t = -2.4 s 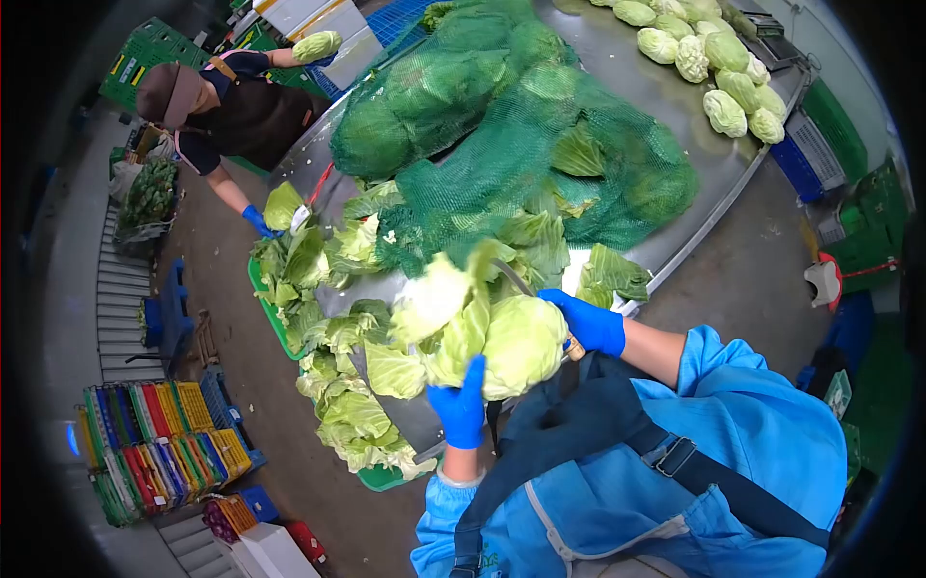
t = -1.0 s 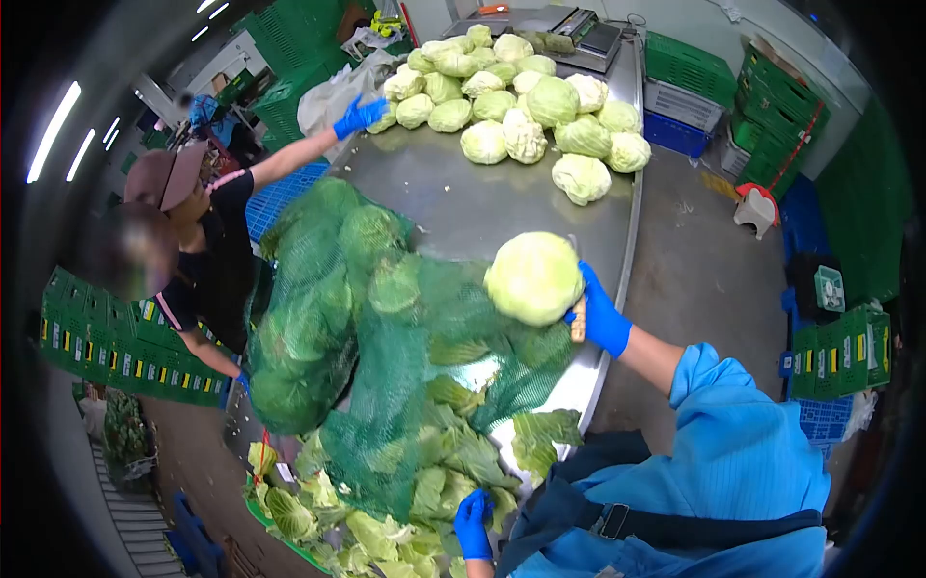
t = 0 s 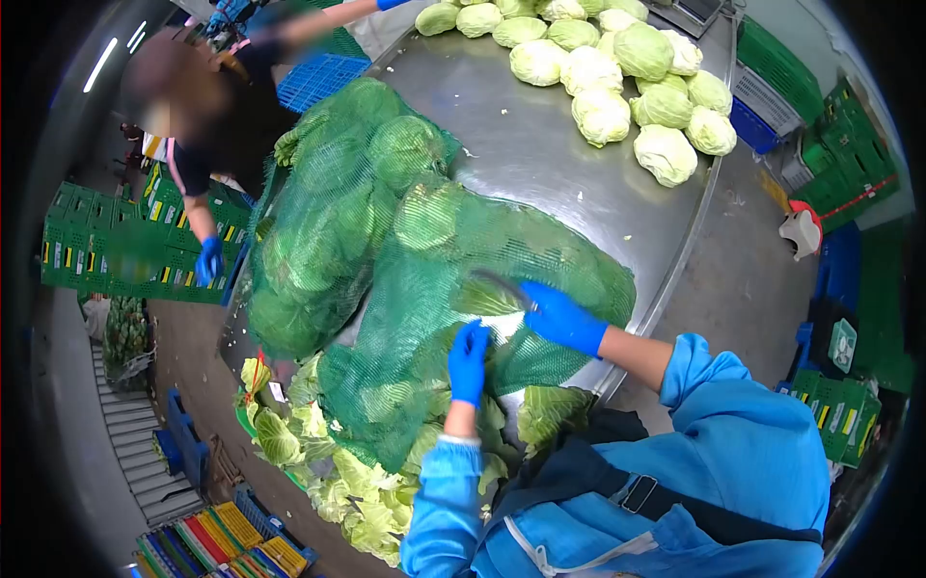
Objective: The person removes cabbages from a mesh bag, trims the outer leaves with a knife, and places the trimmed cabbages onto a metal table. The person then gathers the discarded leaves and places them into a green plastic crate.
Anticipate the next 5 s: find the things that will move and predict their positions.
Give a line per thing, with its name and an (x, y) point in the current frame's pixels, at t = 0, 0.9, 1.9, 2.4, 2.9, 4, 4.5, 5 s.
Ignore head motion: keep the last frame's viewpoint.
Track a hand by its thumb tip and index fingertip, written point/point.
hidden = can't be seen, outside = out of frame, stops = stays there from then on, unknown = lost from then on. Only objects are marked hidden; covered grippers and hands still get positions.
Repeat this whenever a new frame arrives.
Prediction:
large leafy cabbage: hidden (521, 315) (480, 380) (443, 476) (422, 486) (426, 516) (431, 535) (422, 528)
curved knife with wooden handle: (514, 292) (589, 299) (581, 336) (449, 445) (432, 460) (452, 489) (446, 513) (438, 513)
green mesh bag: (463, 303) (480, 283) (458, 301) (433, 340) stops
left hand: (481, 336)/(479, 323) (567, 305)/(572, 304) (473, 411)/(445, 395) (443, 501)/(402, 485) (414, 508)/(385, 487) (455, 534)/(400, 527) (445, 552)/(390, 535) (447, 532)/(396, 538)
right hand: (533, 316)/(521, 295) (613, 314)/(610, 286) (589, 356)/(581, 342) (455, 473)/(441, 439) (448, 480)/(426, 453) (465, 509)/(446, 485) (469, 523)/(448, 509) (459, 530)/(451, 522)

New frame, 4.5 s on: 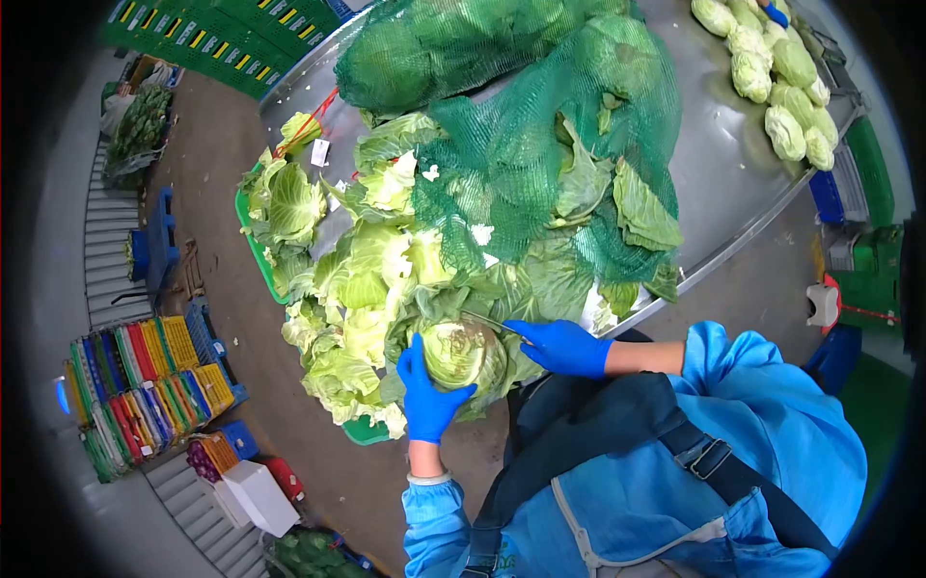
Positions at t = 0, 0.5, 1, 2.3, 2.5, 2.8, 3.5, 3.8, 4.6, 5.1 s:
large leafy cabbage: (462, 358) (452, 347) (451, 346) (437, 354) (444, 345) (449, 345) (479, 360) (411, 335) (459, 326) (443, 320)
curved knife with wooden handle: (502, 328) (488, 328) (481, 325) (469, 257) (467, 247) (471, 257) (457, 238) (441, 285) (440, 268) (447, 241)
left hand: (475, 387)/(414, 339) (491, 358)/(415, 348) (488, 357)/(414, 349) (417, 367)/(395, 350) (417, 384)/(403, 353) (426, 378)/(396, 341) (450, 406)/(423, 352) (409, 402)/(379, 371) (443, 354)/(409, 344) (414, 386)/(404, 356)
right hand: (526, 351)/(507, 325) (505, 360)/(499, 345) (495, 349)/(496, 340) (457, 295)/(460, 286) (466, 266)/(475, 263) (489, 283)/(488, 272) (476, 253)/(463, 234) (455, 321)/(451, 298) (455, 282)/(446, 269) (461, 260)/(459, 248)

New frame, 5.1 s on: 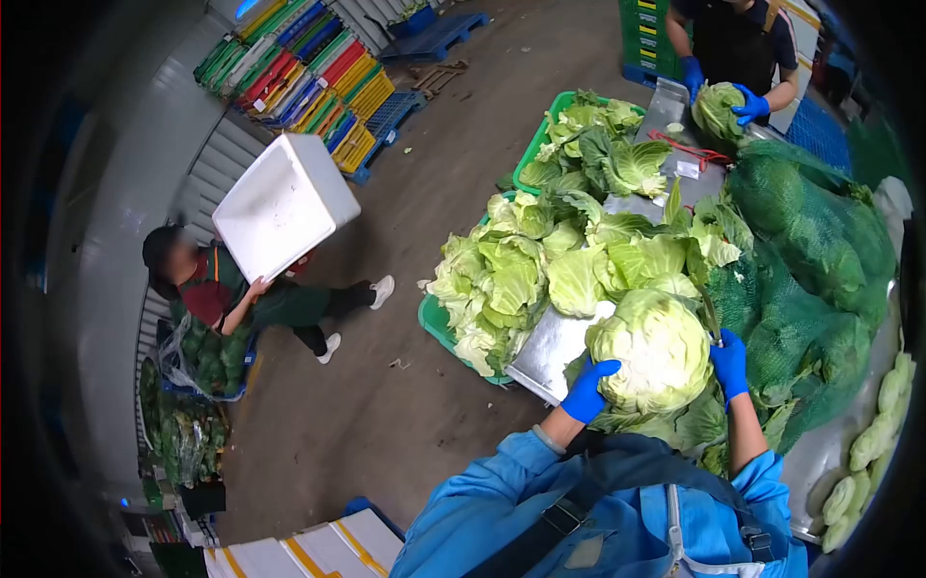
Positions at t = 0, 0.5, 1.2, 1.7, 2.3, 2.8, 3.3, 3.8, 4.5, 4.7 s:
large leafy cabbage: (651, 351) (670, 328) (656, 338) (651, 338) (640, 348) (650, 314) (653, 354) (657, 332) (634, 393) (633, 401)
curved knife with wooden handle: (713, 321) (719, 330) (688, 330) (670, 321) (683, 296) (699, 310) (719, 321) (711, 340) (648, 383) (657, 402)
left hand: (615, 363)/(619, 337) (640, 360)/(620, 318) (646, 343)/(620, 316) (646, 336)/(619, 318) (614, 347)/(601, 322) (625, 341)/(592, 294) (620, 330)/(627, 317) (631, 345)/(628, 316) (621, 387)/(620, 354) (622, 396)/(622, 363)
right hand: (706, 339)/(711, 332) (718, 354)/(706, 342) (693, 351)/(698, 330) (677, 338)/(679, 318) (688, 309)/(694, 305) (687, 334)/(699, 309) (712, 336)/(700, 333) (698, 369)/(712, 338) (676, 407)/(662, 375) (683, 424)/(673, 390)

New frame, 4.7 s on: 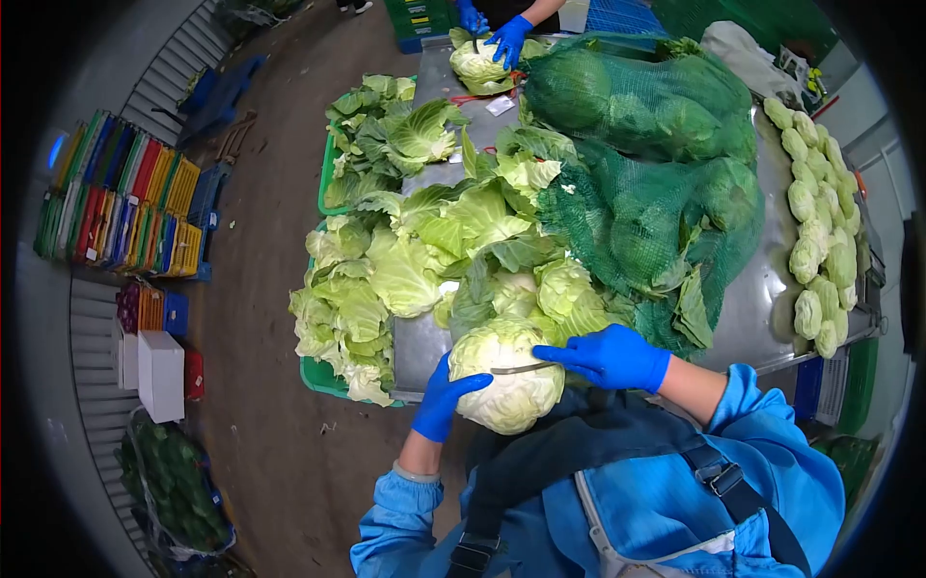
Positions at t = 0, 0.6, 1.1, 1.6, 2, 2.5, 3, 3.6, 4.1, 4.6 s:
large leafy cabbage: (506, 376) (513, 376) (513, 377) (518, 372) (522, 376) (532, 357) (514, 324) (530, 321) (549, 333) (558, 325)
curved knife with wooden handle: (528, 367) (538, 366) (546, 368) (558, 329) (587, 259) (537, 246) (525, 279) (583, 266) (608, 279) (627, 277)
left hand: (489, 380)/(476, 344) (497, 381)/(481, 344) (498, 381)/(482, 345) (504, 378)/(489, 337) (510, 390)/(487, 327) (511, 385)/(467, 297) (504, 344)/(462, 296) (509, 352)/(463, 289) (490, 338)/(477, 302) (500, 310)/(493, 296)
right hand: (572, 371)/(538, 349) (582, 376)/(554, 354) (589, 379)/(562, 358) (579, 346)/(566, 321) (599, 280)/(590, 266) (557, 271)/(556, 256) (549, 309)/(546, 267) (570, 315)/(562, 292) (591, 327)/(582, 307) (605, 323)/(594, 296)

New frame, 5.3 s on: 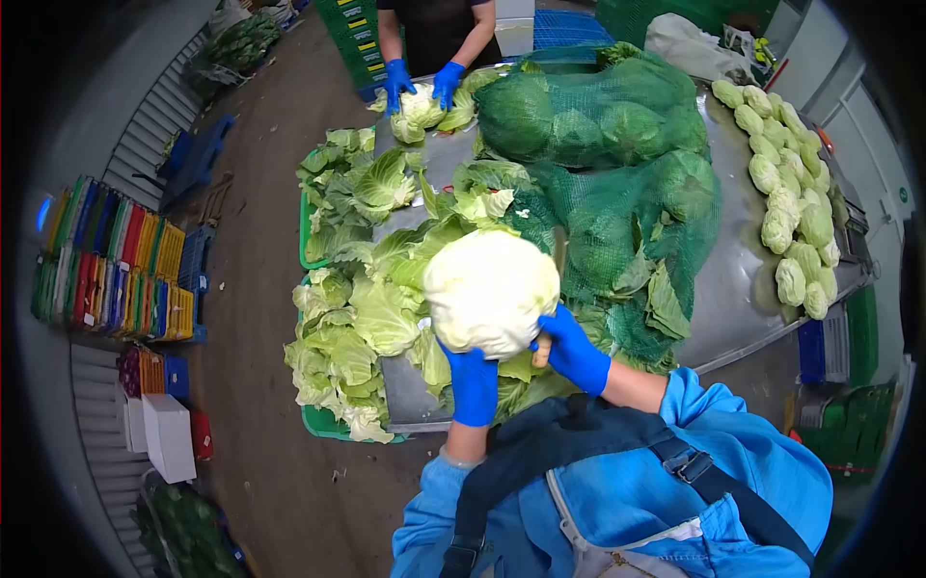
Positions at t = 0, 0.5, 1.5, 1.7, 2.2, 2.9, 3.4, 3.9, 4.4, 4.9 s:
large leafy cabbage: (492, 293) (471, 392) (478, 384) (484, 377) (446, 363) (507, 368) (508, 351) (515, 363) (468, 345) (502, 356)
curved knife with wooden handle: (556, 289) (514, 388) (542, 270) (468, 360) (518, 309) (538, 297) (523, 301) (508, 329) (514, 339) (577, 343)
left hand: (467, 344)/(449, 317) (465, 402)/(444, 358) (471, 403)/(455, 353) (478, 397)/(458, 343) (471, 398)/(431, 332) (431, 356)/(437, 349) (468, 393)/(446, 349) (474, 404)/(440, 339) (457, 362)/(451, 334) (500, 349)/(485, 318)
right hand: (540, 314)/(526, 296) (548, 389)/(542, 377) (556, 304)/(554, 290) (500, 361)/(489, 334) (530, 347)/(518, 314) (552, 345)/(523, 330) (529, 349)/(522, 323) (533, 345)/(531, 327) (510, 388)/(492, 317) (559, 371)/(543, 328)

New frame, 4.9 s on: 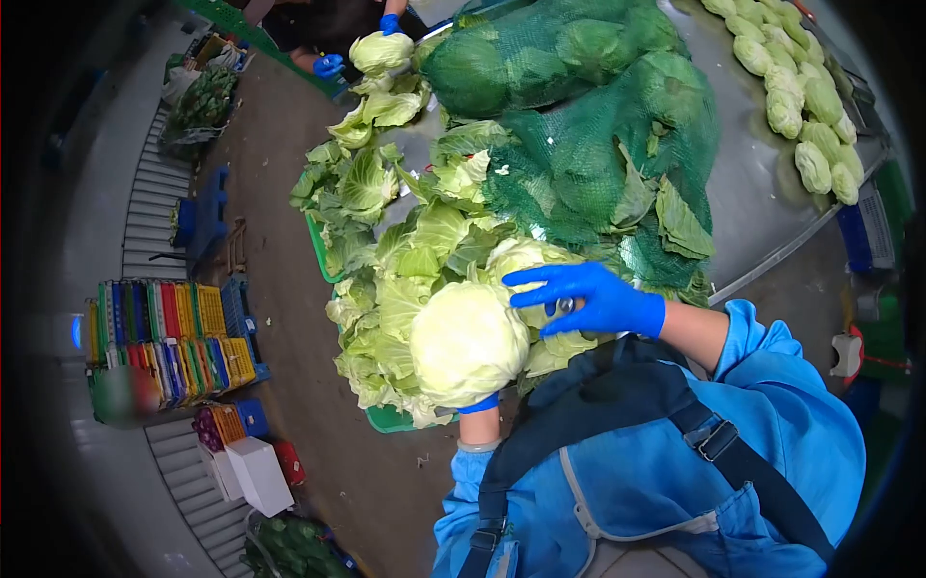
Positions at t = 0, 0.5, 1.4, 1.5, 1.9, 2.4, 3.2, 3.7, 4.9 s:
large leafy cabbage: (469, 342) (595, 299) (804, 134) (806, 117) (809, 101) (802, 85) hidden hidden hidden
curved knife with wooden handle: (558, 305) (613, 243) (801, 185) (810, 169) (766, 165) (679, 163) (422, 230) (346, 335) (352, 315)
pile of loose cabbage leaves: (449, 267) (449, 267) (449, 267) (449, 267) (449, 267) (478, 297) (423, 307) (391, 343) (393, 335)
left hand: (501, 320)/(476, 295) (467, 326)/(490, 295) (637, 189)/(639, 193) (631, 194)/(634, 197) (607, 228)/(604, 227) (565, 321)/(550, 278) (446, 346)/(424, 314) (385, 370)/(366, 365) (395, 351)/(376, 356)
right hand: (546, 338)/(516, 299) (602, 286)/(597, 283) (797, 170)/(784, 166) (812, 150)/(805, 146) (820, 118)/(821, 129) (680, 190)/(662, 169) (442, 245)/(419, 219) (360, 340)/(350, 334) (364, 313)/(349, 311)

